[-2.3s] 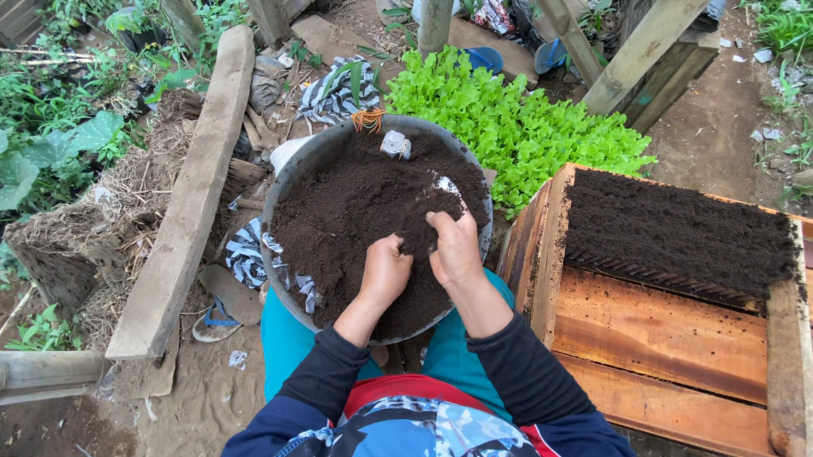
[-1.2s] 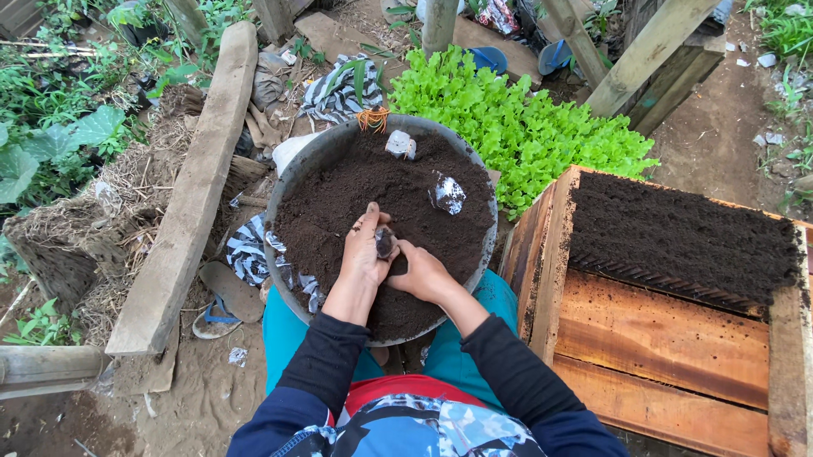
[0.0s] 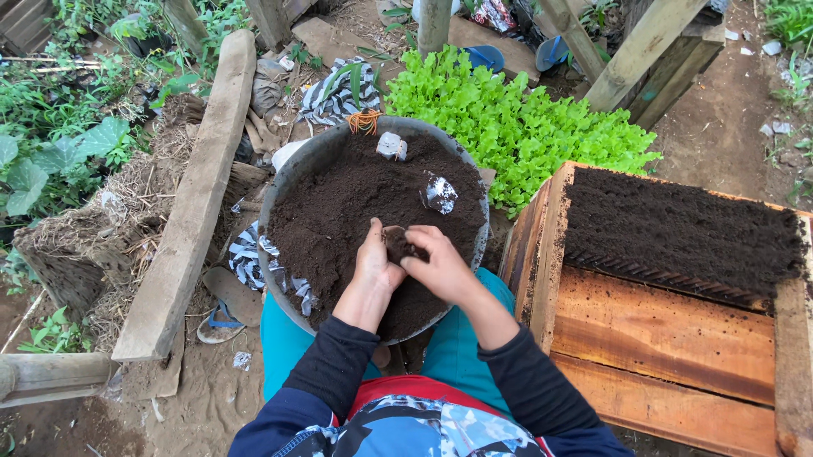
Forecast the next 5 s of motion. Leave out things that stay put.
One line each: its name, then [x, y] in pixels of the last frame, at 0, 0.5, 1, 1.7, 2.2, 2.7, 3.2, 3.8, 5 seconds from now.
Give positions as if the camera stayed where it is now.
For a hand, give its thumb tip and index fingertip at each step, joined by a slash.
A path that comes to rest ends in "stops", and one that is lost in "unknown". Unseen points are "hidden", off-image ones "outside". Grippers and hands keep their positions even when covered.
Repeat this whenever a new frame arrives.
small clear plastic seedling bag: [398, 245] [386, 242] [392, 248] [721, 244] [791, 299] hidden hidden hidden hidden
small clear plastic seedling bag: hidden hidden hidden hidden hidden hidden [436, 191] [424, 235] [353, 226]
left hand: [371, 220]/[396, 230] [370, 207]/[386, 223] [360, 213]/[392, 218] [396, 213]/[400, 220] [390, 224]/[385, 230] [396, 249]/[385, 257] [406, 254]/[399, 256] [423, 252]/[423, 248] [334, 220]/[342, 205]
right hand: [404, 263]/[401, 240] [392, 270]/[388, 255] [403, 214]/[413, 198] [716, 250]/[737, 245] [786, 305]/[793, 300] [747, 253]/[761, 243] [448, 212]/[448, 212] [442, 239]/[443, 236] [372, 250]/[369, 239]

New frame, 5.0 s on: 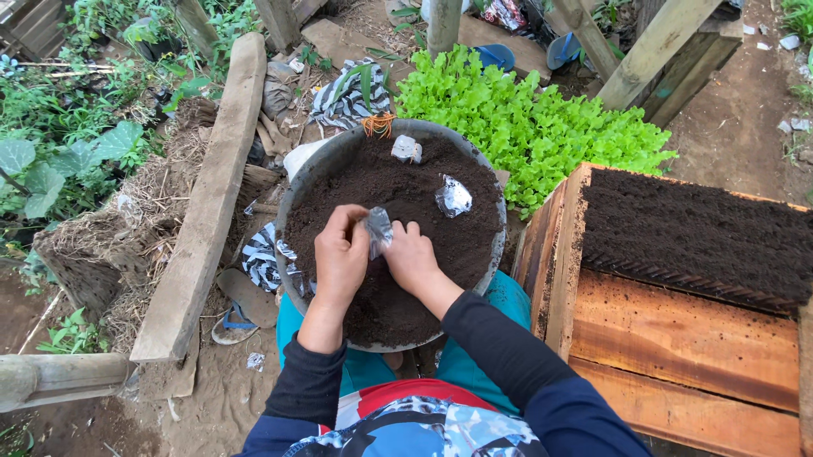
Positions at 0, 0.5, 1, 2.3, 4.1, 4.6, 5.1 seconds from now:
small clear plastic seedling bag: [377, 230] [380, 243] [406, 255] [395, 257] outside outside outside
left hand: [359, 225]/[367, 209] [380, 242]/[386, 234] [409, 254]/[421, 248] [376, 223]/[387, 229] [370, 242]/[369, 235] unknown
right hand: [392, 253]/[389, 242] [413, 211]/[414, 194] [423, 225]/[426, 203] [397, 296]/[399, 263] outside [812, 298]/outside [812, 277]/outside

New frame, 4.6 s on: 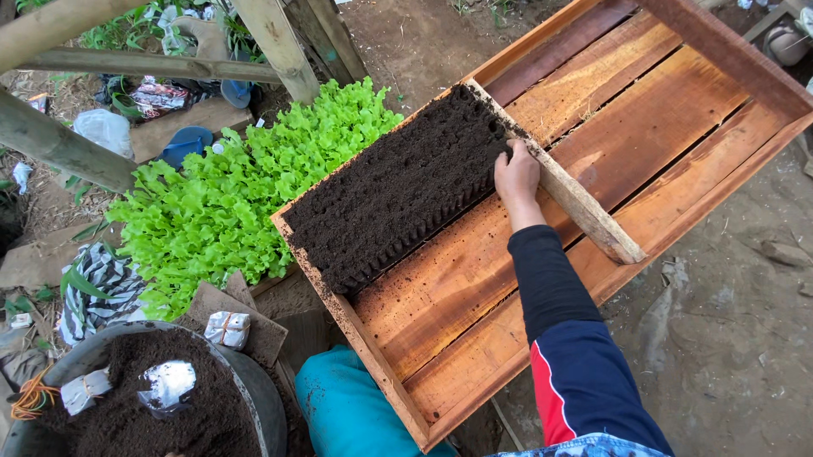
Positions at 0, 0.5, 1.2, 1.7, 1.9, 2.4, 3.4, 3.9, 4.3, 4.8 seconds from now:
small clear plastic seedling bag: hidden hidden [160, 385] outside outside outside outside outside outside outside
right hand: [504, 154]/[509, 144] [485, 146]/[515, 130] [159, 398]/[175, 371] outside outside outside outside outside outside outside

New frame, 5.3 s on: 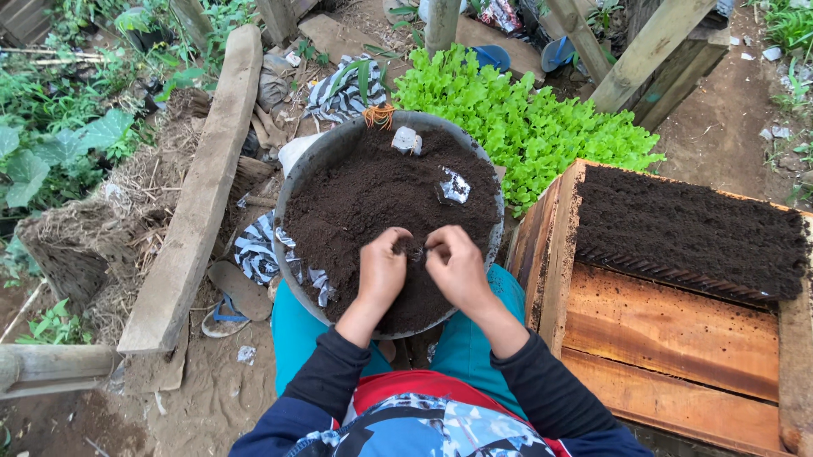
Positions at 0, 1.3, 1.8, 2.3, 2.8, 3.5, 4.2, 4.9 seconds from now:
small clear plastic seedling bag: [410, 250] [399, 258] [383, 251] [396, 247] [406, 235] [756, 305] [661, 275] [620, 294]
left hand: [395, 250]/[413, 236] [382, 220]/[393, 238] [376, 215]/[383, 222] [356, 224]/[391, 232] [365, 217]/[398, 220] [408, 233]/[404, 231] [639, 243]/[656, 264] [626, 266]/[631, 289]
right hand: [434, 254]/[428, 244] [411, 264]/[411, 261] [399, 226]/[408, 203] [405, 193]/[419, 179] [403, 241]/[421, 218] [753, 303]/[768, 306] [676, 281]/[683, 275] [799, 279]/[800, 287]

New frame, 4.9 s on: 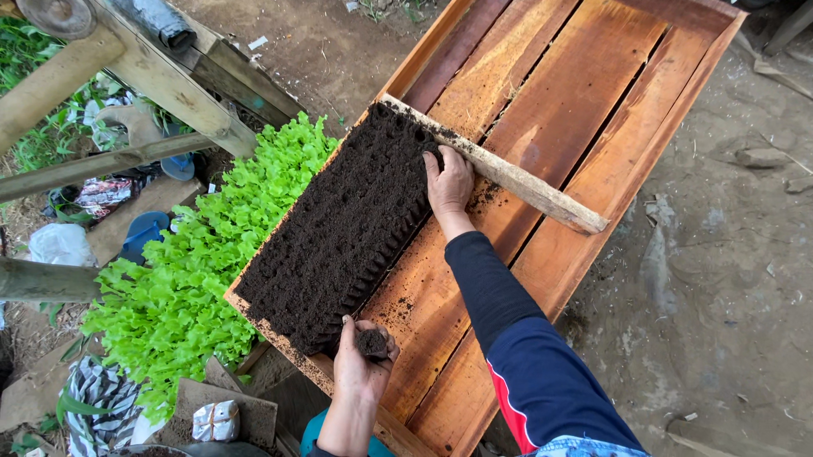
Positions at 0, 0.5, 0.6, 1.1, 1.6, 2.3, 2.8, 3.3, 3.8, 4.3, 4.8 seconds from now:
small clear plastic seedling bag: [371, 343] [368, 324] [363, 321] [388, 282] [444, 143] hidden hidden hidden hidden hidden hidden
left hand: [348, 317]/[369, 330] [324, 312]/[359, 311] [317, 311]/[353, 308] [335, 312]/[366, 312] [362, 392]/[384, 401] [355, 416]/[376, 422] outside outside outside outside outside
right hand: [426, 153]/[439, 147] [422, 168]/[436, 155] [385, 233]/[387, 219] [387, 294]/[387, 284] [450, 150]/[446, 144] [450, 169]/[438, 147] [249, 364]/[232, 352] outside outside outside outside

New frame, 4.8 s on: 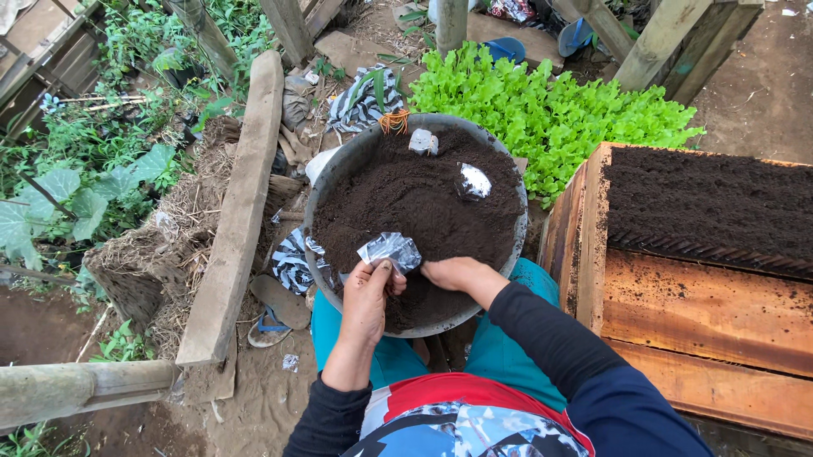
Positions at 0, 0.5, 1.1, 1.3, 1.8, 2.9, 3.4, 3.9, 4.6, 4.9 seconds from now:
small clear plastic seedling bag: [390, 251] [405, 253] [457, 260] [448, 273] [455, 270] [438, 249] [443, 250] [448, 254] [419, 246] [430, 252]
left hand: [389, 261]/[393, 265] [403, 261]/[406, 265] [454, 272]/[454, 268] [448, 270]/[448, 280] [444, 271]/[450, 270] [438, 250]/[442, 245] [444, 252]/[456, 249] [439, 258]/[458, 243] [408, 213]/[421, 230] [393, 232]/[426, 237]
right hand: [419, 273]/[429, 274] [428, 215]/[424, 224] [468, 262]/[470, 266] [475, 255]/[474, 250] [468, 268]/[456, 260] [444, 195]/[453, 181] [459, 223]/[462, 203] [464, 268]/[456, 264] [434, 246]/[433, 230] [440, 197]/[451, 182]

